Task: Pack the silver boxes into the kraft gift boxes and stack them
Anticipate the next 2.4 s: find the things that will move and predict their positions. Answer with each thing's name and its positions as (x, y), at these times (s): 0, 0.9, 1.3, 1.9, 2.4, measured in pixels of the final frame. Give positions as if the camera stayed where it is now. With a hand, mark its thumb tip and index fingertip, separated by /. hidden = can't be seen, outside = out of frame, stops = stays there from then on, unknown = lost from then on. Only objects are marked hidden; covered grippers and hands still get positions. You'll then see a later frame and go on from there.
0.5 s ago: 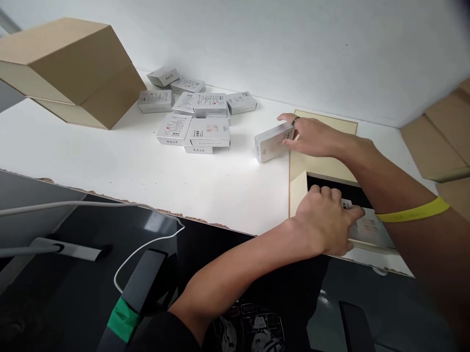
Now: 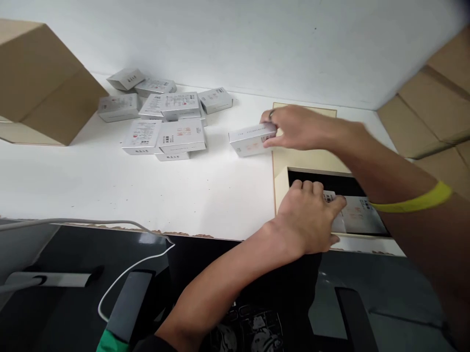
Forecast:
small silver box: (252, 140) (419, 223) (418, 236) (372, 208) (363, 216)
left hand: (341, 235)/(338, 198) (327, 232)/(331, 185) (326, 235)/(331, 191) (324, 233)/(327, 189) (332, 234)/(329, 190)
right hand: (267, 145)/(266, 135) (442, 228)/(401, 190) (446, 244)/(380, 205) (376, 257)/(346, 205) (351, 245)/(339, 216)

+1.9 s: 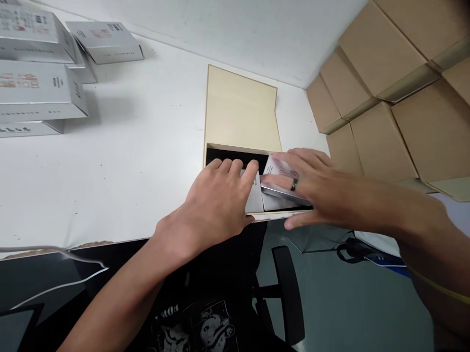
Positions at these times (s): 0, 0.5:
right hand: (286, 227)/(265, 183) (270, 219)/(262, 195)

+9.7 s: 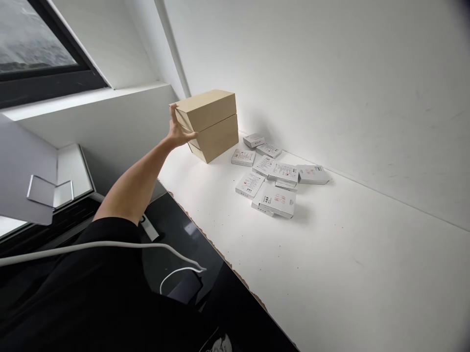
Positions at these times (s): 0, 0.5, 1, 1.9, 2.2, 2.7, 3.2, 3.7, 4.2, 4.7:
small silver box: (278, 199) (278, 199) (281, 200) (275, 192) (283, 211) (354, 300) (360, 333) (377, 341) (350, 348) (300, 212)
small silver box: (263, 203) (263, 203) (263, 203) (265, 203) (268, 217) (308, 265) (304, 272) (337, 316) (322, 325) (300, 201)

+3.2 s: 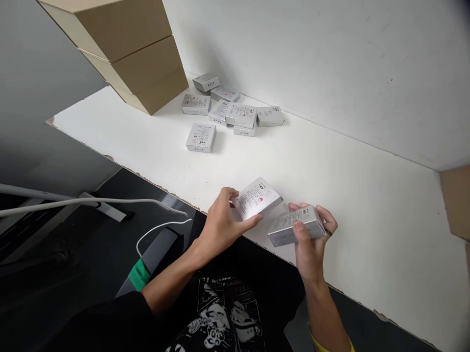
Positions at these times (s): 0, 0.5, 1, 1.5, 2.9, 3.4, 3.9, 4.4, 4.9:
small silver box: (295, 226) (303, 224) (287, 234) (253, 152) (247, 184) (216, 182) stops
small silver box: (257, 199) (279, 219) (270, 229) (252, 142) (248, 173) (232, 174) (220, 180) stops
small silver box: (201, 138) (201, 138) (201, 138) (201, 138) (201, 138) (201, 138) (195, 141) (214, 165) (213, 160)
left hand: (258, 215)/(241, 199) (287, 256)/(269, 207) (273, 251)/(289, 217) (256, 166)/(260, 145) (228, 183)/(256, 165) (208, 187)/(237, 160) (193, 225)/(200, 206) (233, 280)/(238, 272) (226, 263)/(234, 246)
right hand: (296, 221)/(315, 209) (293, 228)/(309, 204) (266, 247)/(275, 219) (288, 239)/(294, 212) (262, 259)/(266, 233) (246, 179)/(249, 145) (196, 155)/(190, 129) (207, 182)/(220, 151) unknown

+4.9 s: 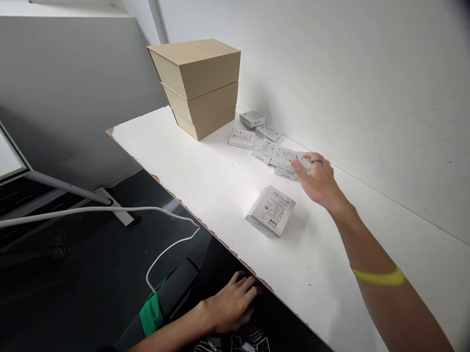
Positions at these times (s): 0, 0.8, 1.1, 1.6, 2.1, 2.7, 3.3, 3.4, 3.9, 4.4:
small silver box: (264, 227) (264, 227) (264, 227) (264, 227) (264, 227) (264, 227) (268, 233) (267, 230) (243, 185) (244, 183)
small silver box: (263, 221) (263, 221) (263, 221) (263, 221) (263, 221) (263, 221) (267, 226) (267, 223) (243, 180) (244, 178)
small silver box: (272, 208) (272, 208) (272, 208) (272, 208) (272, 208) (272, 208) (267, 220) (266, 219) (244, 175) (245, 174)
small silver box: (286, 158) (278, 162) (303, 174) (336, 223) (342, 217) (290, 212) (281, 207) (280, 206) (252, 162) (252, 160)
small silver box: (285, 173) (285, 173) (285, 173) (285, 173) (285, 173) (285, 173) (285, 173) (285, 173) (285, 173) (288, 159)
left hand: (252, 318)/(262, 297) (251, 327)/(265, 291) (246, 317)/(261, 290) (247, 300)/(258, 279) (246, 315)/(260, 288) (247, 317)/(253, 297) (248, 318)/(254, 294) (246, 318)/(254, 294) (240, 310)/(249, 286) (239, 310)/(249, 286)

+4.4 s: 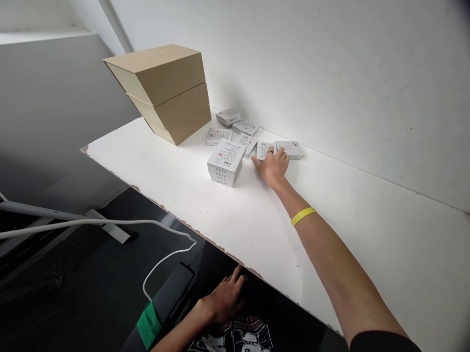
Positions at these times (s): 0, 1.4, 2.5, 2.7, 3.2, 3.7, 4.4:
small silver box: (265, 151) (271, 186) (275, 185) stops
small silver box: (291, 149) (291, 149) (291, 149) (292, 152) (293, 161) (297, 165) (294, 159)
left hand: (238, 306)/(246, 280) (238, 294)/(246, 278) unknown
right hand: (254, 157)/(268, 151) (263, 197)/(280, 185) unknown

